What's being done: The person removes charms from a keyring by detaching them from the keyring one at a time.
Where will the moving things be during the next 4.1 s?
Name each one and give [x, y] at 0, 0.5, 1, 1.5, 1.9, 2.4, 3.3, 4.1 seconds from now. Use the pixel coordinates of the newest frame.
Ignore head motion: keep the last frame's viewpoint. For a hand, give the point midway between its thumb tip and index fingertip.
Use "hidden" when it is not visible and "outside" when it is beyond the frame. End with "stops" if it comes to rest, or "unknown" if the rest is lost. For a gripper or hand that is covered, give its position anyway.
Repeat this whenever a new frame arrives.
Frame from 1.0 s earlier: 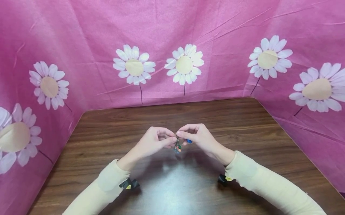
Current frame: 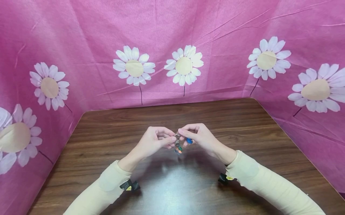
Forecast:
keyring with key and green charm: [177, 142] [176, 141] [173, 138] [171, 139] [172, 142] [171, 145] [175, 141] [176, 142]
blue charm: [189, 141] [188, 140] [186, 142] [184, 144] [185, 146] [185, 147] [188, 143] [185, 145]
orange and blue charm: [179, 150] [178, 149] [175, 146] [174, 147] [174, 151] [171, 153] [173, 149] [178, 150]
left hand: [179, 139] [178, 137] [174, 134] [172, 135] [174, 140] [174, 142] [177, 138] [177, 140]
right hand: [181, 133] [180, 133] [179, 136] [177, 140] [177, 142] [177, 144] [180, 137] [179, 138]

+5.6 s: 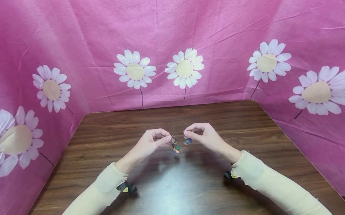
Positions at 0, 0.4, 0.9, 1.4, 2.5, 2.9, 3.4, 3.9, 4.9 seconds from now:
keyring with key and green charm: [174, 143] [169, 152] [166, 154] [168, 155] [167, 155] [161, 154] [165, 140] [175, 137] [176, 139]
blue charm: [188, 141] [201, 136] [215, 139] [215, 137] [213, 134] stops
orange and blue charm: [176, 151] [169, 161] [168, 161] [170, 163] [170, 162] [162, 163] [166, 149] [176, 147] [177, 148]
left hand: [174, 140] [170, 148] [168, 150] [168, 152] [168, 152] [161, 151] [166, 136] [176, 131] [176, 136]
right hand: [188, 134] [203, 128] [216, 131] [213, 129] [213, 127] [214, 127] [204, 119] [180, 138] [184, 137]

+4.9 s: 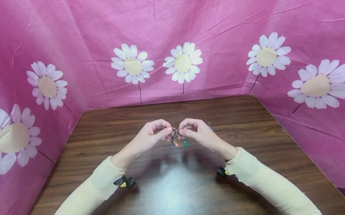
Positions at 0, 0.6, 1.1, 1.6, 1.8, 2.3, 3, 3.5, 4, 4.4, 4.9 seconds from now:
orange and blue charm: [176, 143] [176, 141] [177, 143] [179, 140] [179, 140] stops
left hand: [175, 132] [175, 131] [178, 132] [177, 131] [177, 130] [179, 133] [180, 131] [181, 135] [179, 130] [180, 131] [181, 133]

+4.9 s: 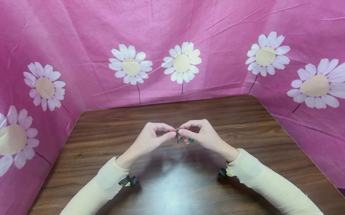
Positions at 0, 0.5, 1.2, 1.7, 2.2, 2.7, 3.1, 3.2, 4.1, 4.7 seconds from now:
orange and blue charm: [181, 140] [178, 142] [180, 145] [181, 145] [177, 142] [177, 141] [173, 143] [179, 143] [182, 143] [184, 140]

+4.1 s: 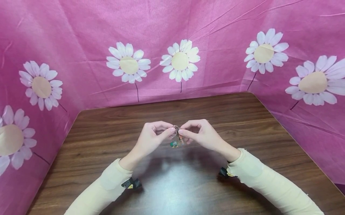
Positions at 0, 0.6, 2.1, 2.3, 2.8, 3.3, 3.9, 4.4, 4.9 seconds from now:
keyring with key and green charm: [176, 134] [177, 136] [177, 137] [175, 138] [175, 136] [176, 140] [175, 146] [175, 142] [174, 138]
orange and blue charm: [182, 141] [184, 139] [189, 140] [190, 140] [187, 144] [185, 145] [185, 147] [181, 146] [175, 146]
left hand: [178, 131] [181, 134] [180, 136] [180, 135] [179, 131] [179, 142] [178, 146] [177, 138] [177, 136]

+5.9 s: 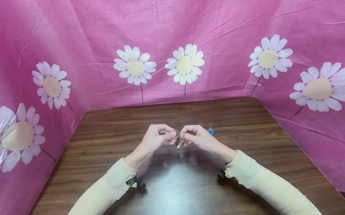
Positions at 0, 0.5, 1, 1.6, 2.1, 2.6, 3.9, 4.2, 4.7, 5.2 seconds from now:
keyring with key and green charm: [177, 137] [171, 132] [170, 135] [163, 139] [155, 147] [162, 148] [172, 145] [172, 142] [178, 135] [176, 137]
orange and blue charm: [178, 146] [180, 145] [181, 144] [212, 125] [221, 130] stops
left hand: [180, 135] [174, 128] [172, 130] [162, 137] [154, 146] [162, 145] [173, 141] [174, 138] [178, 130] [177, 132]

